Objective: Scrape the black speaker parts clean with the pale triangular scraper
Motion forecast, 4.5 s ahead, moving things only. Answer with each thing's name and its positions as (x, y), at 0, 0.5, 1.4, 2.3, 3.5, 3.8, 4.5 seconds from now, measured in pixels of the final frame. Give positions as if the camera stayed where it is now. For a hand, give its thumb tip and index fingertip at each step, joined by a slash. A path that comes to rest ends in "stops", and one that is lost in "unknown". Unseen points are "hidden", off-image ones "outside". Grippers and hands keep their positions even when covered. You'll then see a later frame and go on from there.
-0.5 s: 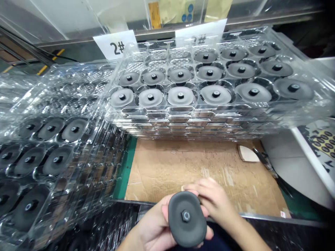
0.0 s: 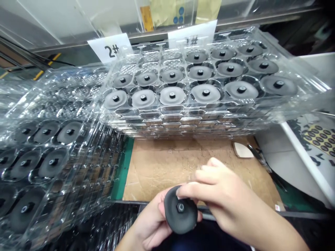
black oval speaker part: (181, 209) (172, 209) (164, 189) (168, 196) (159, 202) (163, 209) (154, 206)
pale triangular scraper: (181, 194) (175, 189) (164, 181) hidden (188, 176) (167, 200) (203, 187)
left hand: (189, 200)/(195, 199) (168, 192)/(175, 171) (165, 188)/(165, 164) (153, 200)/(171, 174) (147, 222)/(160, 178) (152, 221)/(166, 183) (148, 226)/(153, 180)
right hand: (184, 203)/(172, 210) (180, 194)/(164, 197) (167, 183)/(154, 176) (194, 182)/(186, 176) (192, 181)/(184, 173) (179, 202)/(159, 201) (204, 190)/(197, 174)

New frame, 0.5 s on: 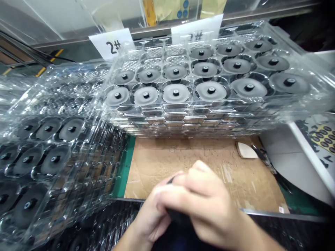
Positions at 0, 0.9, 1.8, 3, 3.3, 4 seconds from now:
black oval speaker part: (175, 211) (167, 190) (171, 197) (162, 204) (167, 210) (158, 207)
pale triangular scraper: (179, 191) (168, 182) hidden (191, 178) (172, 202) (208, 190)
left hand: (172, 194)/(179, 172) (168, 189)/(168, 165) (157, 202)/(174, 174) (151, 224)/(163, 179) (155, 223)/(169, 184) (151, 228)/(156, 180)
right hand: (185, 196)/(168, 199) (171, 185)/(158, 177) (197, 183)/(189, 177) (196, 182)/(187, 174) (183, 205)/(163, 202) (208, 193)/(201, 176)

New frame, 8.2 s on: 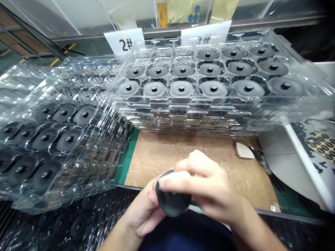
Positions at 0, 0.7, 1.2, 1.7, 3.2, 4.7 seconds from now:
black oval speaker part: (173, 196) (178, 185) (170, 192) (179, 220) (162, 185) (171, 192)
pale triangular scraper: (165, 182) (207, 175) (172, 213) (167, 200) hidden (188, 177)
left hand: (166, 193)/(182, 178) (174, 195)/(179, 165) (177, 203)/(175, 169) (187, 208)/(199, 219) (157, 194)/(162, 166) (173, 199)/(177, 171)
right hand: (182, 183)/(166, 181) (207, 178)/(199, 164) (184, 209)/(167, 204) (176, 211)/(163, 214) (185, 179)/(179, 178) (193, 180)/(186, 173)

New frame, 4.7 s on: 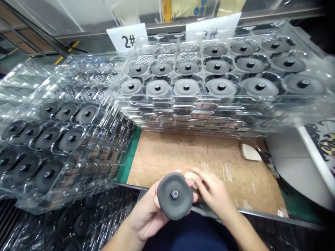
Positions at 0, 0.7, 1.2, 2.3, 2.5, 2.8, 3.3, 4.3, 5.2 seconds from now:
black oval speaker part: (175, 196) (169, 179) (170, 171) (173, 179) (174, 169) (168, 172) (177, 206) (173, 200) (158, 198)
pale triangular scraper: (192, 179) (190, 165) (162, 185) (210, 170) (160, 177) (157, 184) hidden hidden (151, 181)
left hand: (177, 204)/(181, 174) (160, 180)/(167, 164) (165, 179)/(169, 162) (175, 191)/(173, 161) (170, 187)/(171, 162) (168, 191)/(172, 166) (181, 200)/(190, 193) (164, 210)/(175, 176) (155, 199)/(165, 170)
right hand: (197, 182)/(189, 174) (191, 165)/(185, 161) (176, 189)/(162, 177) (208, 173)/(203, 160) (182, 192)/(169, 178) (172, 193)/(158, 182) (183, 184)/(168, 189) (180, 187)/(161, 190) (163, 189)/(148, 177)

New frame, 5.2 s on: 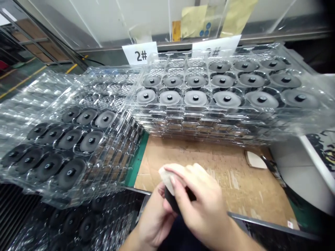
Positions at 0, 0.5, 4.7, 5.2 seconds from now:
black oval speaker part: (173, 198) (179, 216) outside outside
pale triangular scraper: (169, 180) (169, 198) (192, 174) (192, 174)
left hand: (171, 197)/(177, 173) (179, 203)/(189, 188) unknown
right hand: (179, 188)/(166, 176) (188, 200)/(170, 205) outside outside

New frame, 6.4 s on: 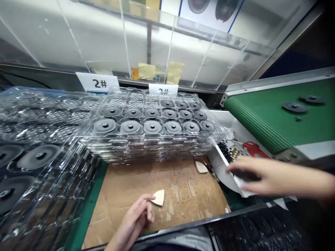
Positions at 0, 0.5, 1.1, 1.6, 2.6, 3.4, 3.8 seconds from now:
pale triangular scraper: (159, 198) (159, 198) (158, 198) (129, 202) (127, 223) (166, 195) hidden
black oval speaker part: (245, 174) (199, 190) (132, 212) (138, 193) hidden (147, 201) (142, 200)
left hand: (148, 202)/(155, 200) outside/(193, 235) (120, 221)/(131, 199) (130, 207)/(135, 187) unknown
right hand: (238, 181)/(227, 167) (193, 234)/(172, 224) (161, 202)/(160, 190) (138, 204)/(128, 193) (135, 217)/(125, 219) (166, 198)/(162, 189) (158, 205)/(155, 205)

